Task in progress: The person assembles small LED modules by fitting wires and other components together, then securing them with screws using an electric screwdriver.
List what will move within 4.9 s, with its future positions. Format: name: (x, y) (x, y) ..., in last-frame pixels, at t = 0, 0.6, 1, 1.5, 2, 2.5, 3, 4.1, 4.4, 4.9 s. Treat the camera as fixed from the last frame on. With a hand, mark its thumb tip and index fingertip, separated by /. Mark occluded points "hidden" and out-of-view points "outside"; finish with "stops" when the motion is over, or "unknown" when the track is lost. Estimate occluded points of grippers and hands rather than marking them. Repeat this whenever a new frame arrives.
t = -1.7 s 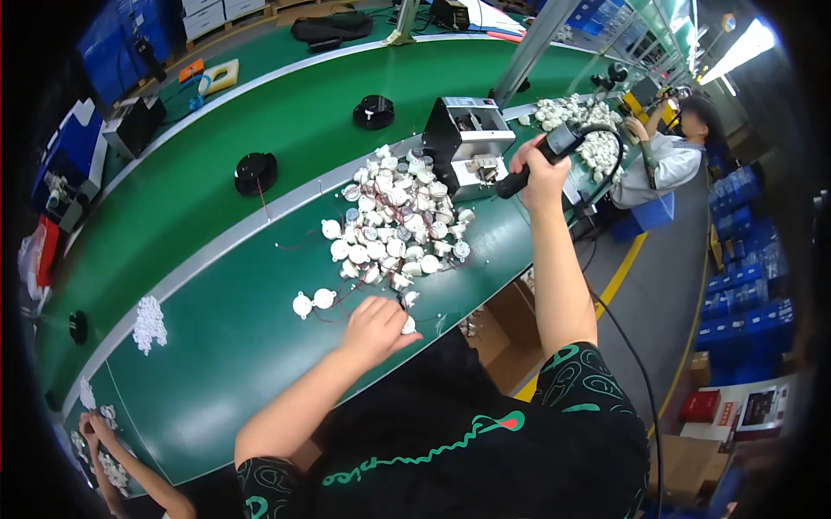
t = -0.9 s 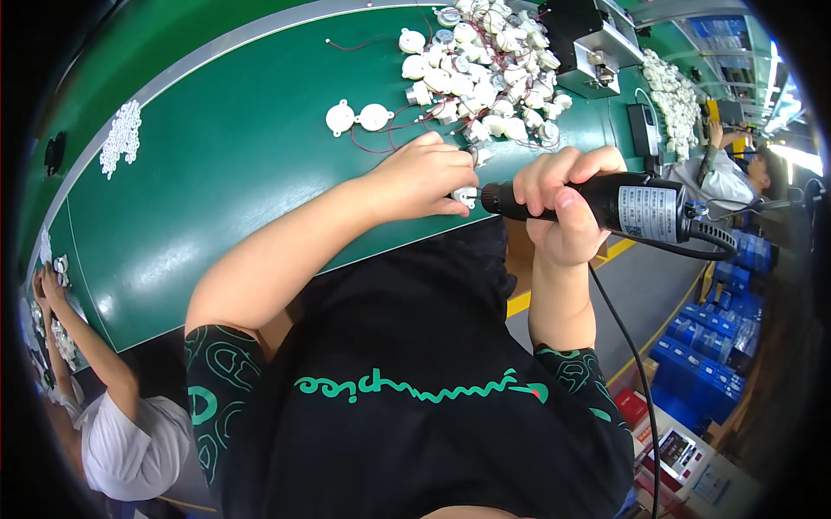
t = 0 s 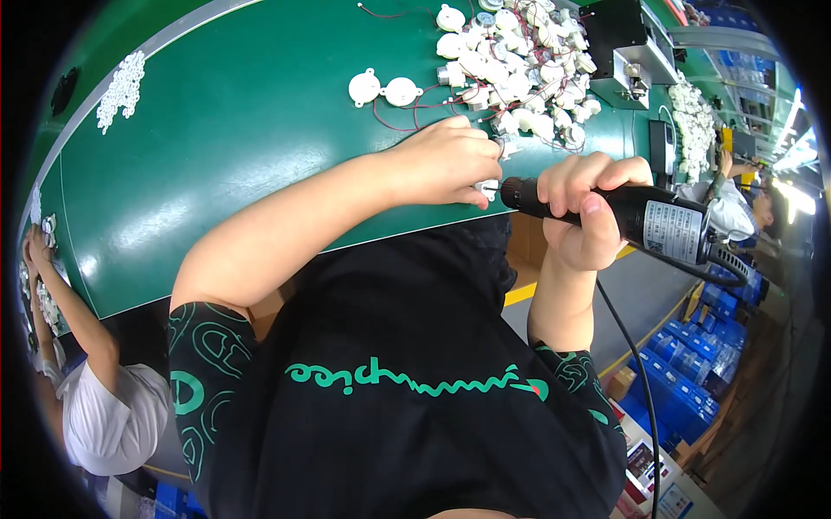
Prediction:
black electric screwdriver: (608, 213) (594, 201) (642, 218) (633, 189) (701, 122) (692, 140) (612, 112) (552, 49) (673, 166) (654, 174)
white round LED module: (487, 189) (480, 186) (439, 157) (396, 96) (370, 89) (389, 97) (409, 106) (418, 102) (344, 123) (344, 123)
white round LED module: hidden hidden (508, 150) (508, 150) (508, 150) (508, 150) (508, 150) (508, 150) (508, 150) (492, 155)
left hand: (478, 208)/(489, 180) (473, 203)/(483, 177) (435, 186)/(429, 166) (404, 113)/(411, 82) (339, 113)/(342, 84) (398, 110)/(408, 84) (408, 128)/(407, 103) (416, 121)/(419, 99) (442, 133)/(475, 107) (475, 164)/(492, 151)
right hand: (589, 198)/(613, 182) (551, 183)/(586, 161) (634, 202)/(654, 186) (617, 171)/(636, 162) (705, 101)/(711, 104) (688, 116)/(696, 118) (551, 88)/(588, 78) (521, 40)/(544, 15) (668, 146)/(682, 139) (650, 152)/(664, 151)

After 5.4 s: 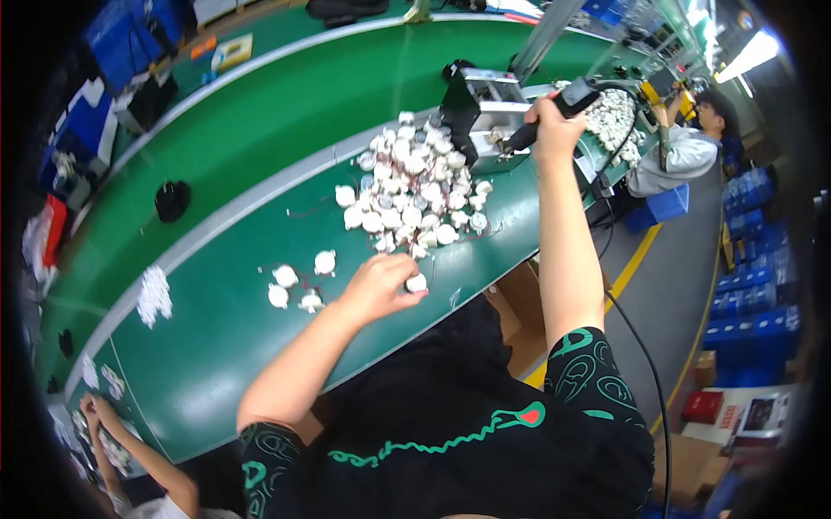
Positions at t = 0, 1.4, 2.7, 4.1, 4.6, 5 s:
black electric screwdriver: (551, 117) (460, 271) (561, 107) (450, 218) (550, 151) (552, 100)
white round LED module: (415, 282) (419, 282) (323, 293) stops
white round LED module: hidden hidden (418, 257) (416, 258) (411, 293) (414, 297)
left hand: (419, 294)/(410, 277) (431, 292)/(422, 276) (420, 271)/(410, 259) (433, 269)/(414, 256) (413, 296)/(409, 267) (379, 254)/(370, 229)
right hand: (541, 99)/(551, 97) (422, 275)/(441, 250) (544, 88)/(556, 86) (412, 225)/(423, 207) (526, 137)/(535, 124) (538, 85)/(548, 84)

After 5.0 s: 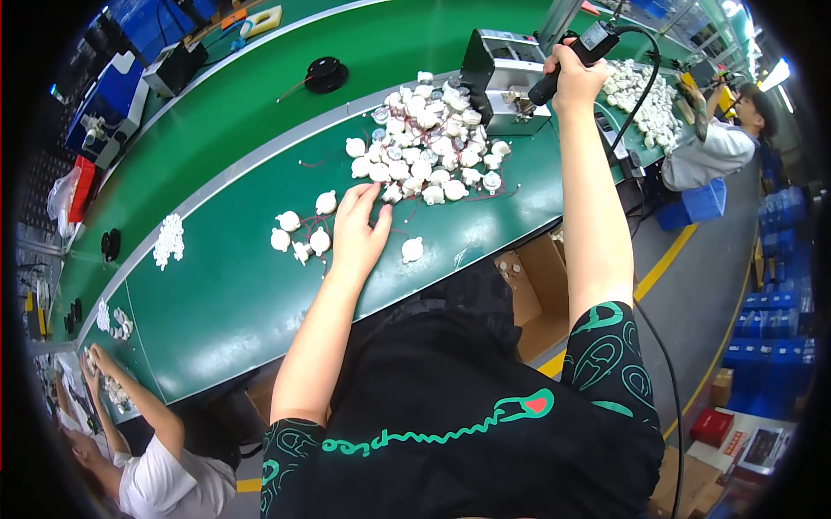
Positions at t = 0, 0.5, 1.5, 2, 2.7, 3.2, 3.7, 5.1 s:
black electric screwdriver: (571, 64) (541, 134) (441, 137) (541, 168) (566, 96) (570, 101) (597, 107) (585, 64)
white round LED module: (392, 193) (409, 204) (411, 206) (380, 239) (365, 251) stops
white round LED module: (361, 166) (361, 166) (361, 166) (361, 166) (361, 166) (361, 166) (368, 191) (371, 198)
left hand: (388, 211)/(380, 185) (408, 221)/(406, 206) (415, 222)/(406, 198) (381, 252)/(375, 230) (361, 265)/(354, 228) (376, 219)/(357, 180) (381, 195)/(365, 173) (384, 212)/(376, 191)
right hand: (556, 48)/(567, 46) (518, 122)/(530, 111) (403, 146)/(410, 130) (506, 160)/(520, 142) (547, 87)/(556, 82) (555, 93)/(565, 89) (585, 88)/(595, 79) (574, 40)/(582, 43)

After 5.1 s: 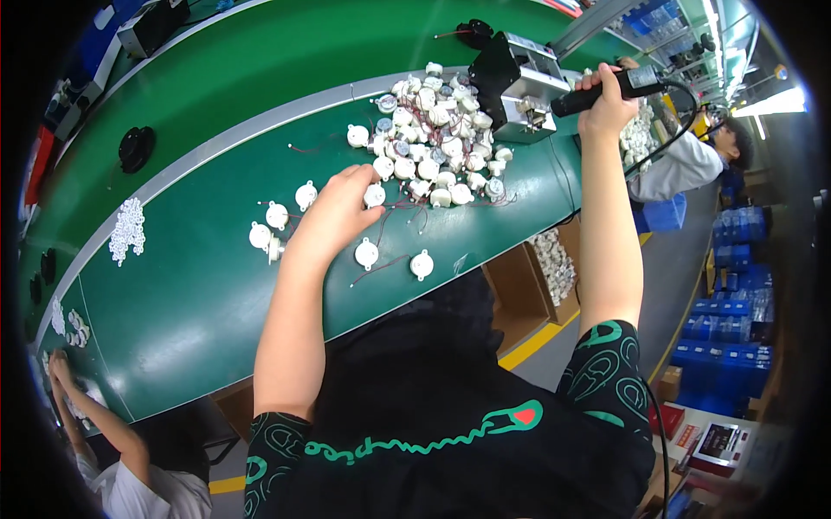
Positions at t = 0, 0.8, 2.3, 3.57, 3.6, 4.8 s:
black electric screwdriver: (605, 91) (474, 147) (593, 93) (453, 126) (455, 125) (565, 235)
white round LED module: (422, 265) (422, 265) (422, 265) (422, 265) (422, 265) (366, 237)
white round LED module: (374, 195) (391, 201) (392, 215) (392, 215) (392, 215) hidden
left hand: (380, 209)/(374, 185) (395, 213)/(390, 192) (388, 184)/(380, 156) (404, 187)/(397, 167) (404, 187)/(398, 166) (372, 251)/(367, 236)
right hand: (601, 66)/(607, 70) (425, 147)/(448, 128) (585, 74)/(598, 75) (418, 118)/(434, 105) (416, 119)/(431, 105) (544, 222)/(564, 205)

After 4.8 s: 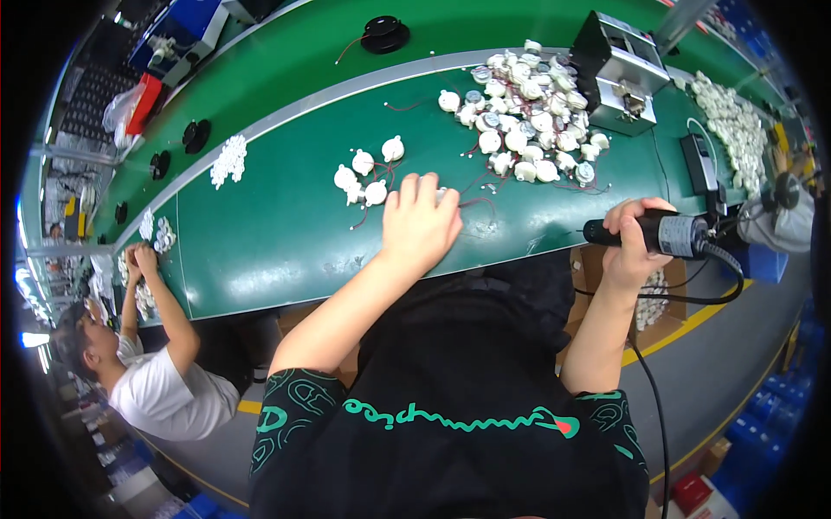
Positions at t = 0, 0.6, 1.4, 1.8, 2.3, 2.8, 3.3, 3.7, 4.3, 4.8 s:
black electric screwdriver: (645, 234) (667, 233) (679, 127) (554, 167) (532, 165) (554, 129) (646, 62) (658, 65) (709, 96) (692, 136)
white round LED module: hidden (479, 172) (482, 197) (494, 204) (493, 208) (489, 203) (496, 202) (497, 202) (482, 197) (443, 178)
left hand: (451, 214)/(448, 198) (443, 193)/(467, 156) (477, 209)/(492, 187) (495, 220)/(499, 195) (498, 222)/(497, 198) (494, 220)/(494, 197) (497, 218)/(493, 202) (497, 219)/(493, 201) (485, 217)/(494, 195) (415, 184)/(426, 158)
right hand: (624, 214)/(649, 200) (647, 207)/(668, 197) (665, 104)/(675, 105) (520, 157)/(549, 139) (501, 153)/(527, 133) (532, 124)/(548, 95) (626, 41)/(641, 40) (640, 46)/(652, 43) (701, 71)/(712, 75) (676, 111)/(690, 112)

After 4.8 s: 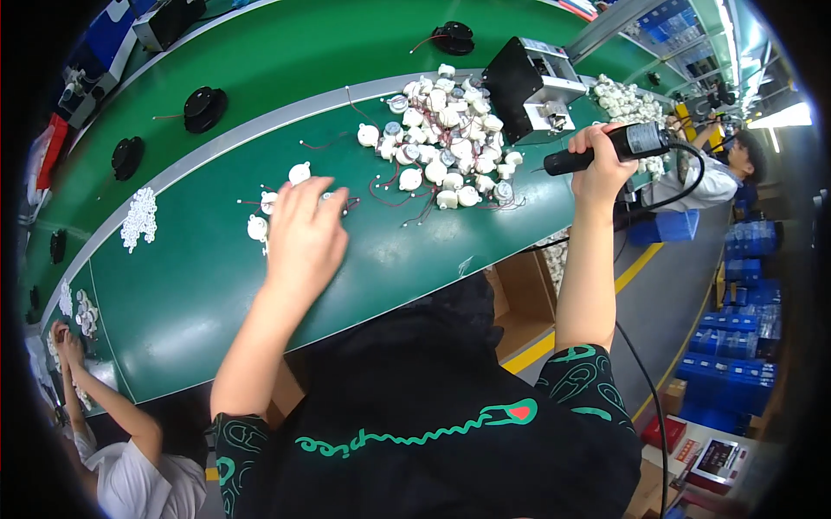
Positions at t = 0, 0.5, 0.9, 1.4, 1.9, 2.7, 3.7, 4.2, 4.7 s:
black electric screwdriver: (606, 149) (574, 197) (534, 202) (519, 204) (619, 181) (607, 120) (510, 156) (504, 159) (502, 154)
white round LED module: (371, 218) (330, 204) (330, 204) (330, 204) (330, 204) hidden hidden hidden hidden
white round LED module: (447, 199) (454, 209) (452, 222) (454, 227) (429, 216) hidden (348, 222) stops
white round LED module: hidden hidden hidden hidden hidden (404, 177) (433, 199) stops
left hand: (341, 225)/(352, 199) (448, 219)/(457, 199) (454, 237)/(448, 217) (455, 237)/(449, 222) (426, 230)/(424, 215) (376, 227)/(375, 198) (435, 211)/(430, 192) stops
right hand: (592, 128)/(605, 128) (554, 178)/(576, 169) (503, 192)/(526, 176) (472, 200)/(498, 180) (608, 162)/(623, 146) (593, 102)/(601, 103) (480, 148)/(498, 133) (472, 149)/(489, 136) (465, 146)/(483, 121)

